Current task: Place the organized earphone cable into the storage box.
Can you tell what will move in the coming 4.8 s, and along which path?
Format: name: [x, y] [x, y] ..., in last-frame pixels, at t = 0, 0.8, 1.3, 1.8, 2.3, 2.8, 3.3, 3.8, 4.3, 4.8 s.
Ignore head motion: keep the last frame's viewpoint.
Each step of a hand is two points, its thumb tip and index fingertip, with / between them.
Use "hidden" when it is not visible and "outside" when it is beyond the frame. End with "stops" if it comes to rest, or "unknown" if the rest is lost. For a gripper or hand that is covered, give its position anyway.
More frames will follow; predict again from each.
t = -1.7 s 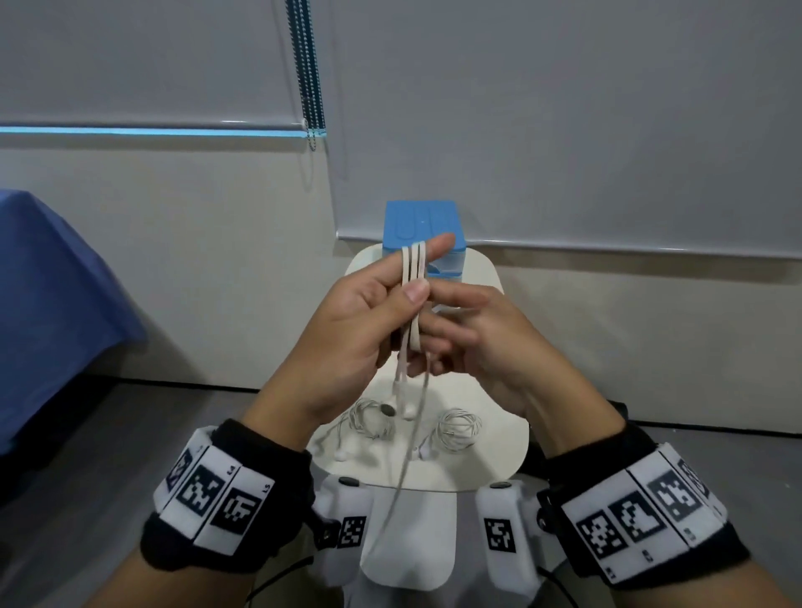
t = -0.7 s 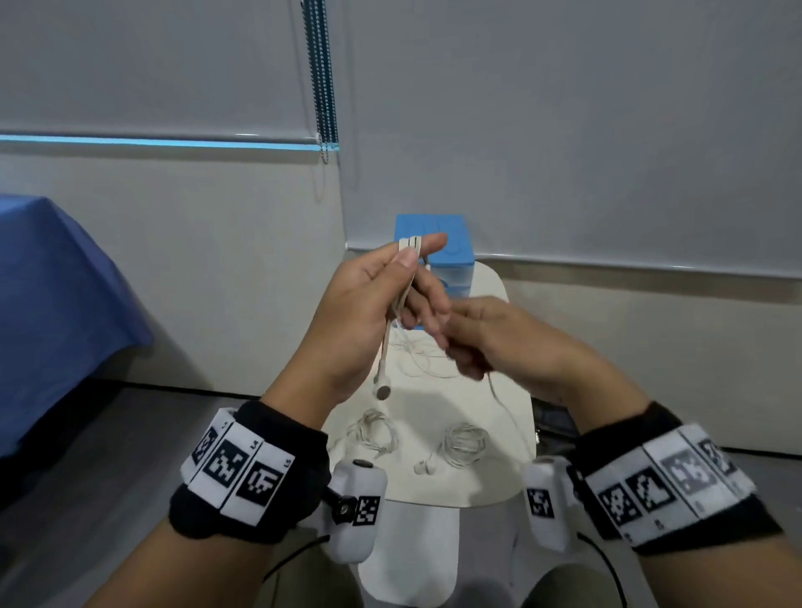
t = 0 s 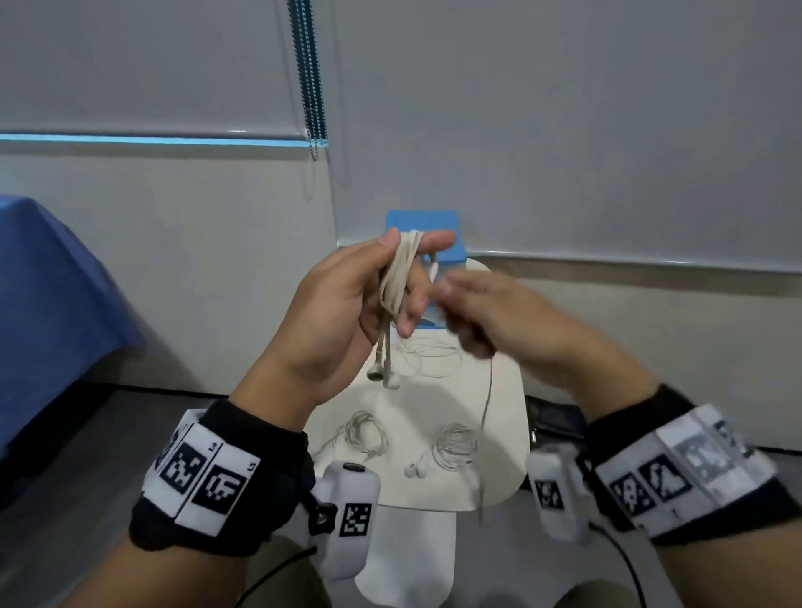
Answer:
off-white wired earphones: [397, 278] [394, 265] [415, 278] [376, 262] [396, 260] [414, 251] [434, 259] [451, 288] [448, 278] [427, 282]
left hand: [392, 240]/[440, 248] [397, 220]/[423, 212] [415, 236]/[454, 280] [359, 226]/[388, 210] [356, 201]/[410, 213] [394, 216]/[426, 248] [424, 233]/[421, 230] [449, 237]/[444, 243] [445, 235]/[441, 238] [427, 242]/[418, 243]
right hand: [431, 297]/[444, 324] [423, 333]/[438, 368] [460, 236]/[472, 264] [416, 300]/[414, 252] [424, 245]/[403, 289] [418, 234]/[420, 269] [449, 234]/[462, 254] [457, 250]/[482, 285] [458, 253]/[454, 261] [433, 259]/[438, 220]

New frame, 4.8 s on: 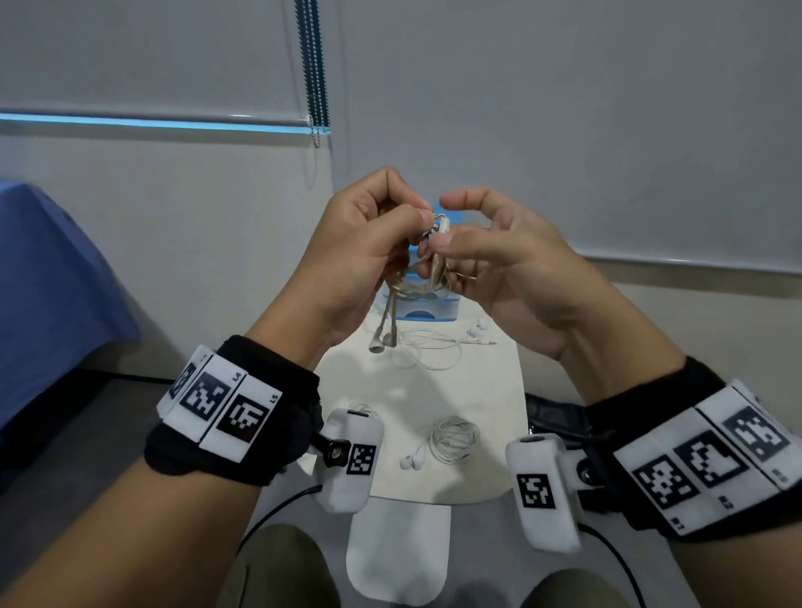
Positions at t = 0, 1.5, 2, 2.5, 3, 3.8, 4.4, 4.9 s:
off-white wired earphones: [426, 266] [426, 292] [428, 305] [437, 331] [450, 386] [445, 392] stops
thin white wired earphones: [432, 347] [432, 347] [432, 347] [432, 347] [432, 347] [447, 340] [430, 344] [437, 247]
left hand: [427, 225]/[417, 225] [426, 247]/[422, 261] [427, 269]/[440, 267] [445, 300]/[459, 306] [440, 381]/[438, 369] [423, 334]/[418, 335] [394, 351]/[399, 339] [406, 225]/[396, 231]
right hand: [432, 243]/[439, 203] [438, 270]/[441, 253] [431, 301]/[438, 255] [468, 337]/[455, 294] [484, 394]/[478, 375] [483, 360]/[482, 345] [462, 346]/[450, 329] [494, 269]/[494, 277]

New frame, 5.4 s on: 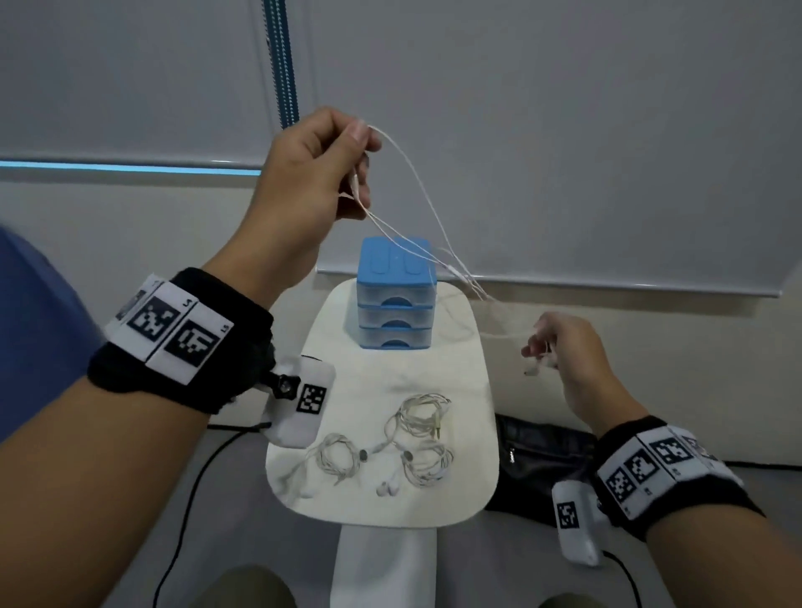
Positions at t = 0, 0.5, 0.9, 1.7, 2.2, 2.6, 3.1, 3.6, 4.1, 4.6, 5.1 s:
thin white wired earphones: [426, 244] [513, 381] [484, 313] [477, 362] [482, 352] [478, 332] [481, 374] [357, 357] [392, 371] [349, 318] [360, 351]
left hand: [364, 132]/[380, 156] [467, 288]/[470, 312] [362, 379]/[347, 419] [330, 397]/[331, 425] [318, 361]/[337, 401] [290, 338]/[315, 384] [295, 377]/[297, 416] [331, 345]/[345, 373] [384, 373]/[403, 408] [315, 285]/[353, 277] [371, 306]/[398, 335]
right hand: [531, 346]/[535, 347] [545, 407]/[490, 430] [617, 273]/[599, 267] [645, 306]/[630, 324] [696, 312]/[645, 318] [652, 324]/[658, 318] [661, 411]/[668, 356] [563, 443]/[543, 426] [467, 314]/[471, 349] [402, 391]/[425, 426] [387, 331]/[403, 349]

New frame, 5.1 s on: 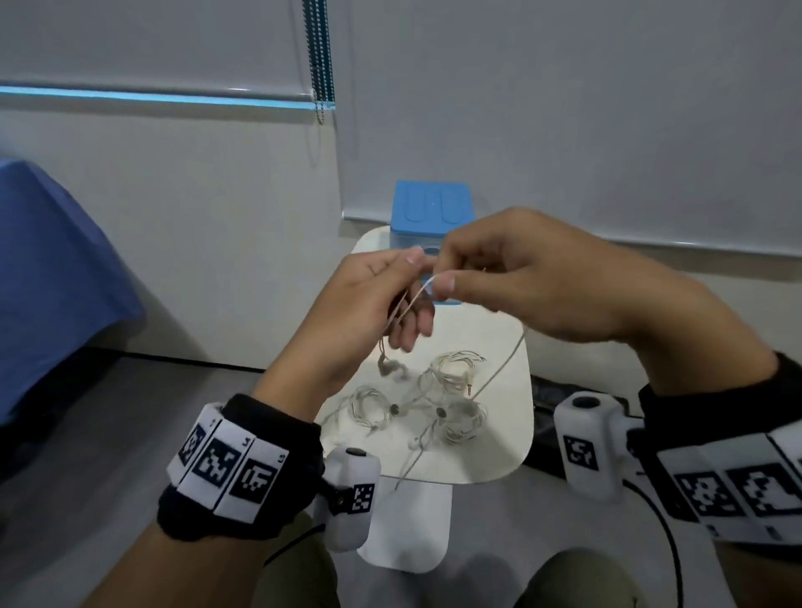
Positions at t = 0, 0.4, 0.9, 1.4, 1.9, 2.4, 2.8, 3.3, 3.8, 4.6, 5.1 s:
thin white wired earphones: [411, 301] [401, 252] [415, 273] [420, 263] [414, 270] [370, 214] [435, 255] [416, 267] [405, 301] [448, 307] [441, 302]
left hand: [416, 254]/[445, 286] [394, 236]/[436, 232] [406, 250]/[448, 274] [417, 248]/[445, 269] [417, 246]/[441, 239] [365, 178]/[392, 157] [421, 241]/[454, 265] [416, 202]/[443, 258] [433, 240]/[448, 284] [445, 276]/[442, 275] [439, 272]/[430, 274]
right hand: [437, 281]/[453, 301] [439, 291]/[438, 314] [461, 226]/[471, 254] [459, 237]/[471, 271] [445, 291]/[457, 332] [451, 291]/[462, 322] [488, 213]/[498, 245] [439, 271]/[420, 280] [429, 281]/[445, 301] [455, 264]/[448, 267] [450, 292]/[467, 243]

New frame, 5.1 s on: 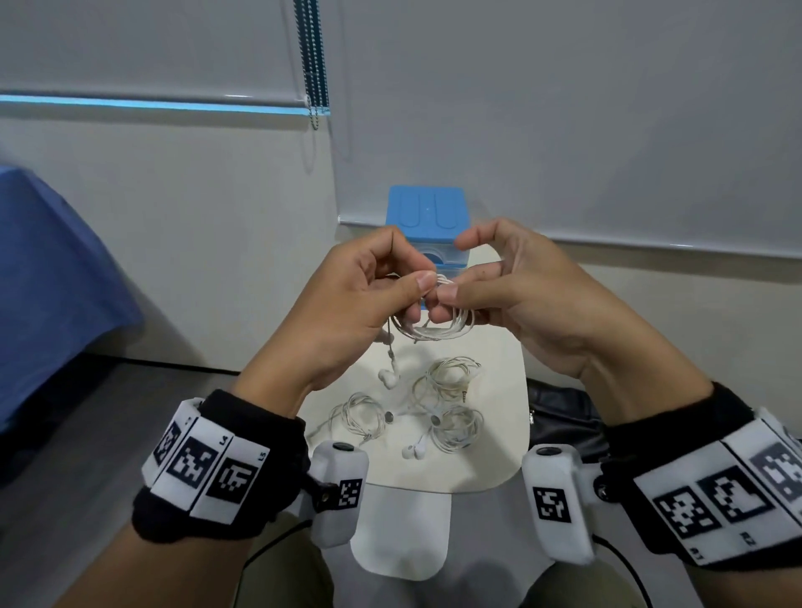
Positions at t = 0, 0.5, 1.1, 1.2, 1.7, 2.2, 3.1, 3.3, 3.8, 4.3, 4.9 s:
thin white wired earphones: [432, 310] [439, 283] [441, 308] [442, 303] [438, 293] [428, 308] [428, 296] [426, 297] [412, 272] [410, 301] [392, 359]
left hand: [430, 279]/[421, 281] [429, 266]/[434, 260] [450, 275]/[442, 292] [447, 268]/[443, 284] [439, 262]/[445, 264] [441, 268]/[425, 281] [430, 254]/[433, 271] [430, 264]/[433, 254] [401, 247]/[409, 240] [417, 280]/[422, 275] [391, 339]/[391, 333]
right hand: [441, 299]/[459, 249] [454, 258]/[465, 239] [468, 271]/[456, 271] [457, 275]/[453, 272] [456, 275]/[469, 237] [457, 281]/[423, 250] [451, 270]/[459, 238] [444, 280]/[468, 239] [454, 285]/[440, 249] [423, 289]/[430, 290] [412, 350]/[419, 346]

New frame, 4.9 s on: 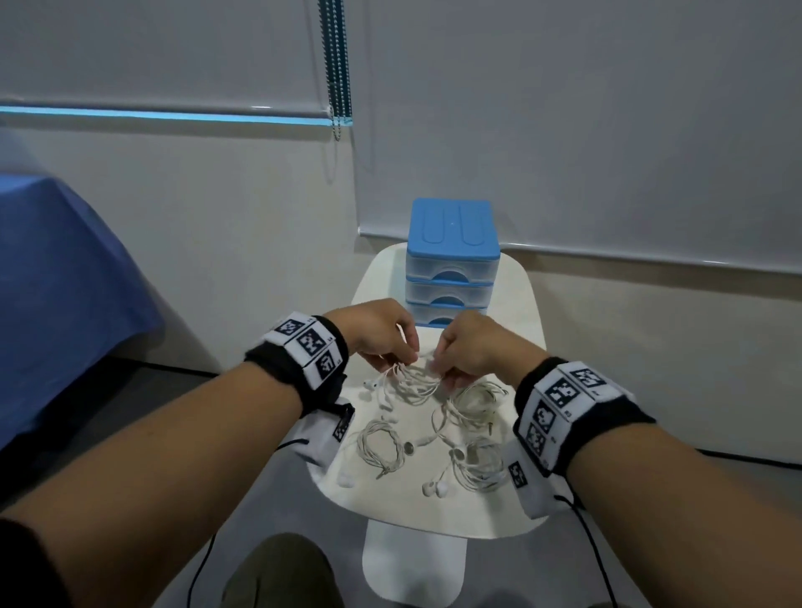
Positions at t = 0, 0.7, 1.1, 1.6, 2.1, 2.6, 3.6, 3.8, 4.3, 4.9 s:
off-white wired earphones: [474, 405] [474, 405] [474, 405] [474, 405] [474, 405] [474, 405] [524, 328] [514, 248] [458, 260] [441, 282]
clear plastic drawer with blue handle: [451, 270] [451, 270] [455, 268] [448, 272] [449, 299] stops
left hand: [412, 360]/[411, 354] [433, 291]/[434, 299] [450, 261]/[461, 275] [451, 263]/[461, 289] [414, 266]/[418, 236] [411, 279]/[424, 238] [410, 289]/[426, 239] [409, 291]/[425, 238] [410, 290]/[424, 235] [411, 286]/[421, 232]
right hand: [434, 372]/[441, 368] [476, 268]/[473, 277] [483, 253]/[476, 254] [487, 247]/[486, 261] [493, 261]/[480, 259] [539, 285]/[522, 286] [531, 312]/[534, 308] [526, 239]/[532, 233] [484, 267]/[492, 257] [464, 263]/[469, 271]

